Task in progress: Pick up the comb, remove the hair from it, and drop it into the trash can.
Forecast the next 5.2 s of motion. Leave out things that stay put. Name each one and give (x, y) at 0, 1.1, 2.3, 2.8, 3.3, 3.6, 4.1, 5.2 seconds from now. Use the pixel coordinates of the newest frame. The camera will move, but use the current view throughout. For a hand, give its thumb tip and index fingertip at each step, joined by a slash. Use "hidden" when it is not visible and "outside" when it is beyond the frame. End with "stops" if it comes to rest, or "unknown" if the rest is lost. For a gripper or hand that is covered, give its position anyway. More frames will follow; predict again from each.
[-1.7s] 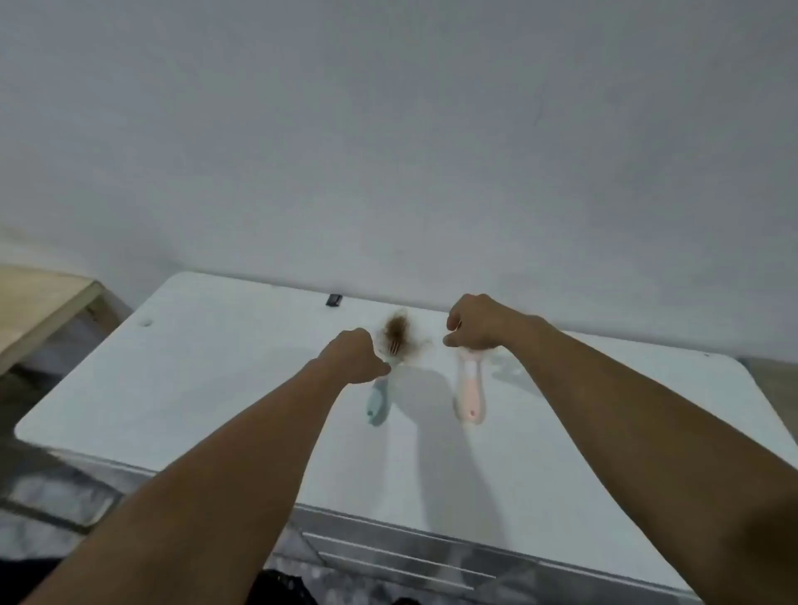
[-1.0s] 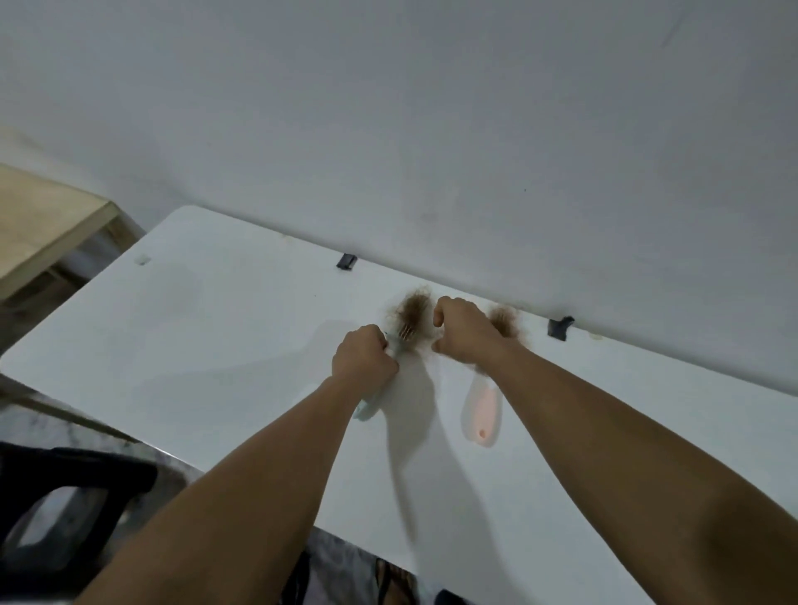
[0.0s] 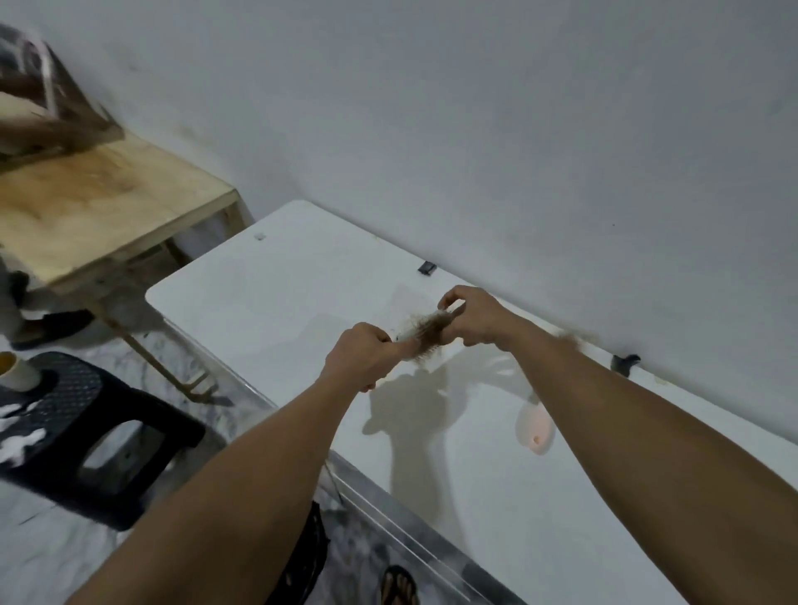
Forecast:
light blue hairbrush: (405, 346) (168, 506) (198, 593) (229, 602) (240, 587) (231, 585) (218, 587) (204, 589)
clump of brown hair: (429, 331) (185, 478) (203, 573) (232, 584) (247, 570) (238, 562) (236, 553) (223, 563)
left hand: (418, 341)/(390, 366) (165, 496)/(142, 554) (211, 573)/outside (234, 590)/outside (252, 578)/(256, 587) (247, 560)/(238, 594) (227, 568)/(226, 598) (213, 566)/(210, 599)
right hand: (443, 340)/(439, 313) (217, 451)/(220, 426) (219, 540)/(210, 544) (259, 570)/(233, 555) (256, 555)/(251, 553) (245, 533)/(233, 536) (243, 528)/(236, 533) (233, 555)/(225, 548)

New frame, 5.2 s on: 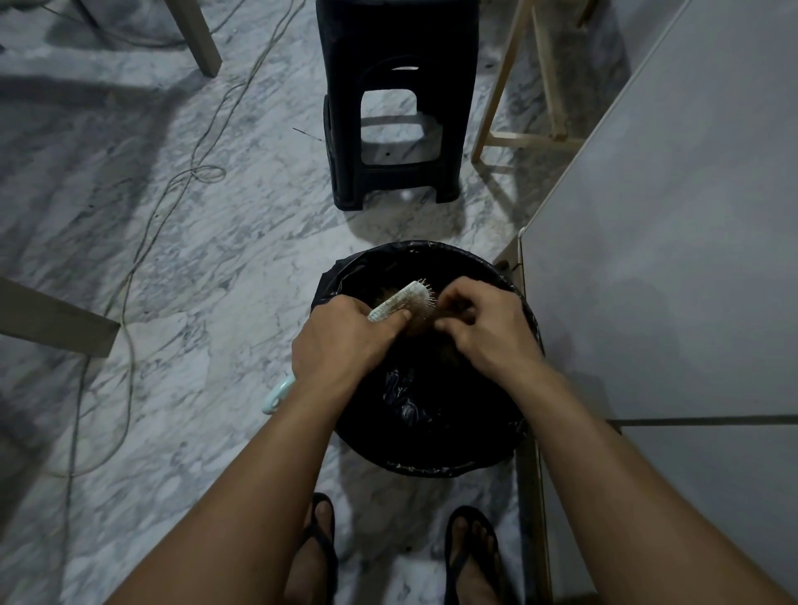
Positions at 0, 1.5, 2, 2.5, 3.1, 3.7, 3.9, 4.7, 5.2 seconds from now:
light blue hairbrush: (377, 317) (380, 304) (362, 286) (392, 302) (309, 250) (394, 286) (404, 293) (381, 300) (407, 306)
left hand: (408, 305)/(371, 337) (406, 291)/(387, 316) (380, 269)/(373, 298) (427, 292)/(405, 323) (329, 221)/(303, 263) (398, 288)/(405, 309) (407, 308)/(417, 317) (387, 301)/(389, 293) (409, 319)/(423, 320)
right hand: (434, 323)/(435, 304) (407, 332)/(438, 306) (450, 348)/(453, 343) (429, 332)/(442, 308) (476, 340)/(475, 340) (439, 312)/(448, 286) (424, 310)/(449, 286) (500, 327)/(488, 328) (421, 323)/(438, 291)

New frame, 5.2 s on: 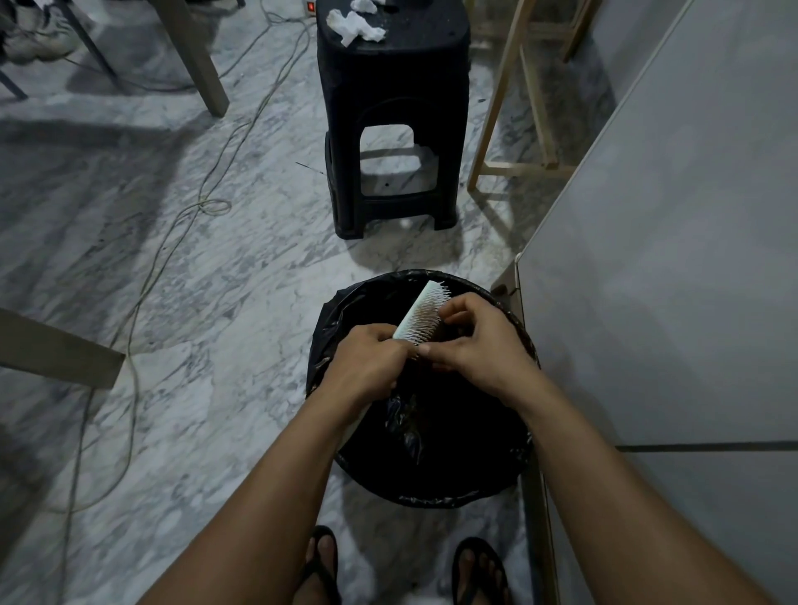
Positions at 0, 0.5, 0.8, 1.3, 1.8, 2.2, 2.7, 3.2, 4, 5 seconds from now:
light blue hairbrush: (405, 336) (389, 317) (407, 326) (382, 314) (408, 334) (403, 338) (416, 331) (384, 312) (381, 297) (405, 344)
left hand: (407, 348)/(421, 349) (401, 318)/(408, 330) (397, 331)/(409, 345) (375, 313)/(393, 326) (401, 330)/(415, 346) (393, 328)/(406, 343) (413, 327)/(425, 328) (381, 307)/(399, 315) (378, 293)/(394, 317) (403, 323)/(414, 340)
right hand: (419, 352)/(436, 321) (488, 384)/(487, 392) (426, 363)/(427, 315) (457, 348)/(460, 376) (425, 322)/(433, 284) (439, 342)/(435, 340) (420, 329)/(433, 302) (440, 365)/(432, 360) (448, 343)/(438, 359) (432, 351)/(431, 302)

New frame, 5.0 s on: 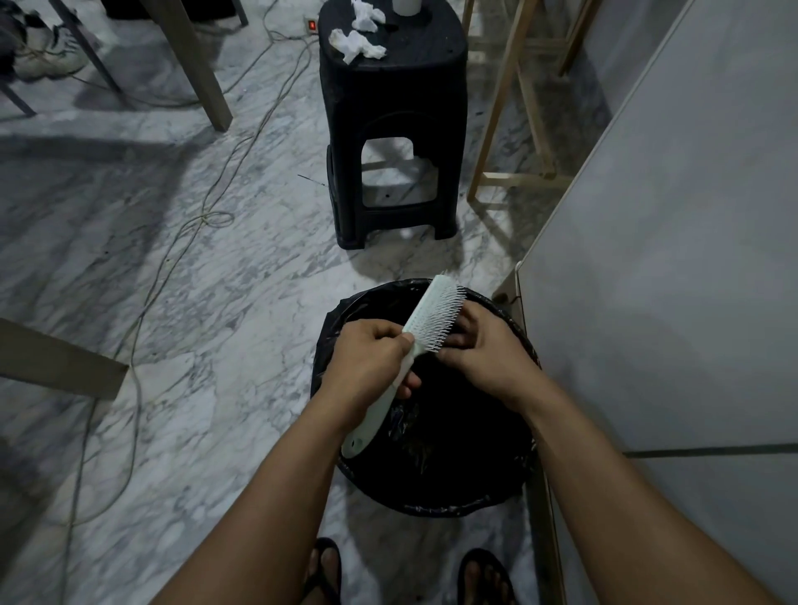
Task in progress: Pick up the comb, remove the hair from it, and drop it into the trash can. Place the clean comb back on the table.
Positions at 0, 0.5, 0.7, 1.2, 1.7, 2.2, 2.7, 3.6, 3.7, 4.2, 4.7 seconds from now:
light blue hairbrush: (409, 352) (337, 302) (385, 322) (414, 373) (416, 320) (487, 18) hidden hidden hidden hidden hidden
left hand: (406, 331)/(418, 347) (322, 284)/(342, 289) (373, 304)/(388, 307) (406, 362)/(420, 372) (401, 333)/(405, 312) unknown
right hand: (436, 358)/(434, 310) (475, 382)/(464, 394) (489, 358)/(474, 314) (448, 327)/(450, 298) (489, 250)/(499, 244) outside unknown

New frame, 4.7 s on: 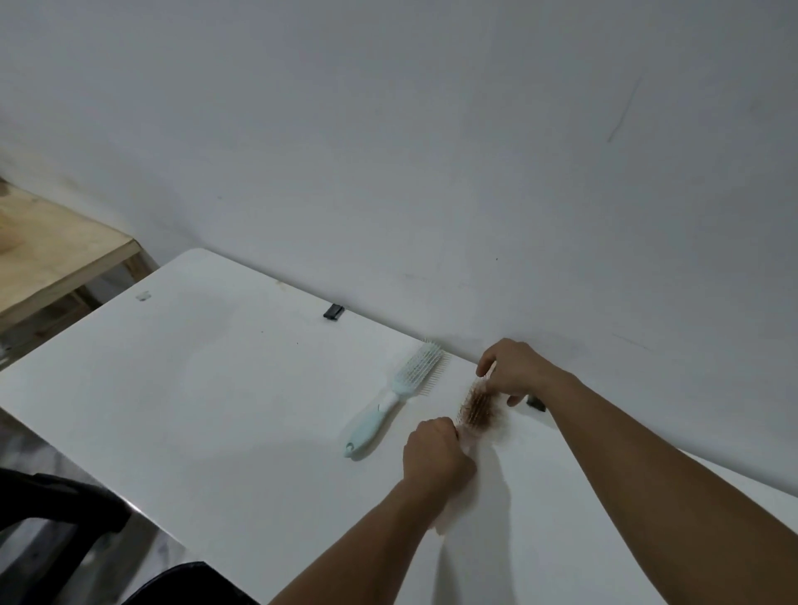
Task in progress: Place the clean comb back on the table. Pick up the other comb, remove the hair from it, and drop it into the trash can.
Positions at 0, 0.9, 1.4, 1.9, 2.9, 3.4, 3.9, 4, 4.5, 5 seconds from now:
pink hairbrush: (466, 442) (239, 549) outside outside outside outside outside outside outside outside
clump of brown hair: (479, 408) (280, 476) outside outside outside outside outside outside outside outside
left hand: (458, 451)/(452, 451) (257, 509)/(248, 549) outside outside outside outside outside outside outside outside
right hand: (483, 389)/(478, 377) (290, 447)/(277, 441) outside outside outside outside outside outside outside outside

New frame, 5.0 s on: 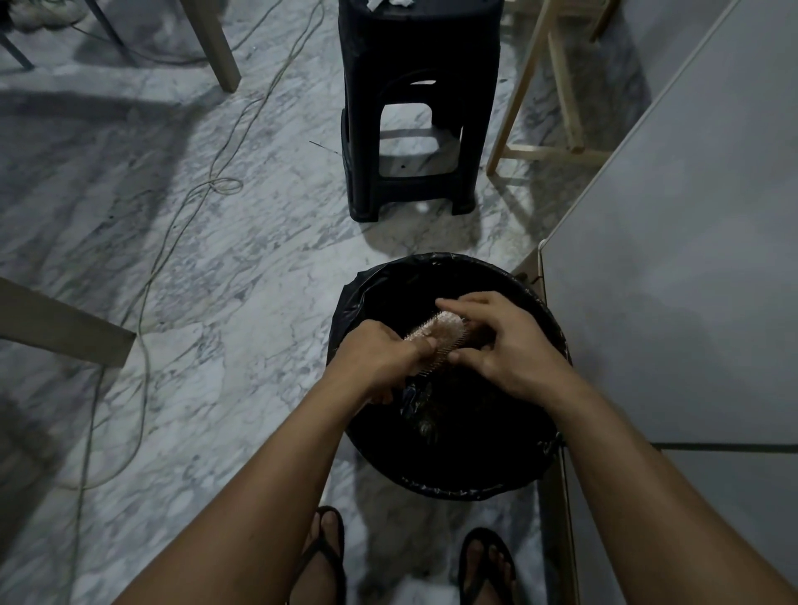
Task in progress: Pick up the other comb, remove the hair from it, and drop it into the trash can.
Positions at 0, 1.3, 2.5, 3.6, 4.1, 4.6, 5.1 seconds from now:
pink hairbrush: (414, 342) (383, 327) (410, 332) (400, 316) (421, 321) (417, 312) (426, 308)
clump of brown hair: (446, 343) (461, 330) (439, 334) (457, 349) hidden hidden hidden
left hand: (434, 337)/(413, 370) (410, 320)/(389, 354) (405, 343)/(415, 353) (402, 317)/(407, 338) (422, 320)/(433, 334) (422, 310)/(437, 323) (429, 306)/(439, 293)
right hand: (449, 358)/(435, 306) (484, 325)/(479, 317) (439, 330)/(430, 314) (464, 367)/(458, 364) (434, 333)/(462, 310) (452, 347)/(441, 307) (446, 327)/(431, 327)

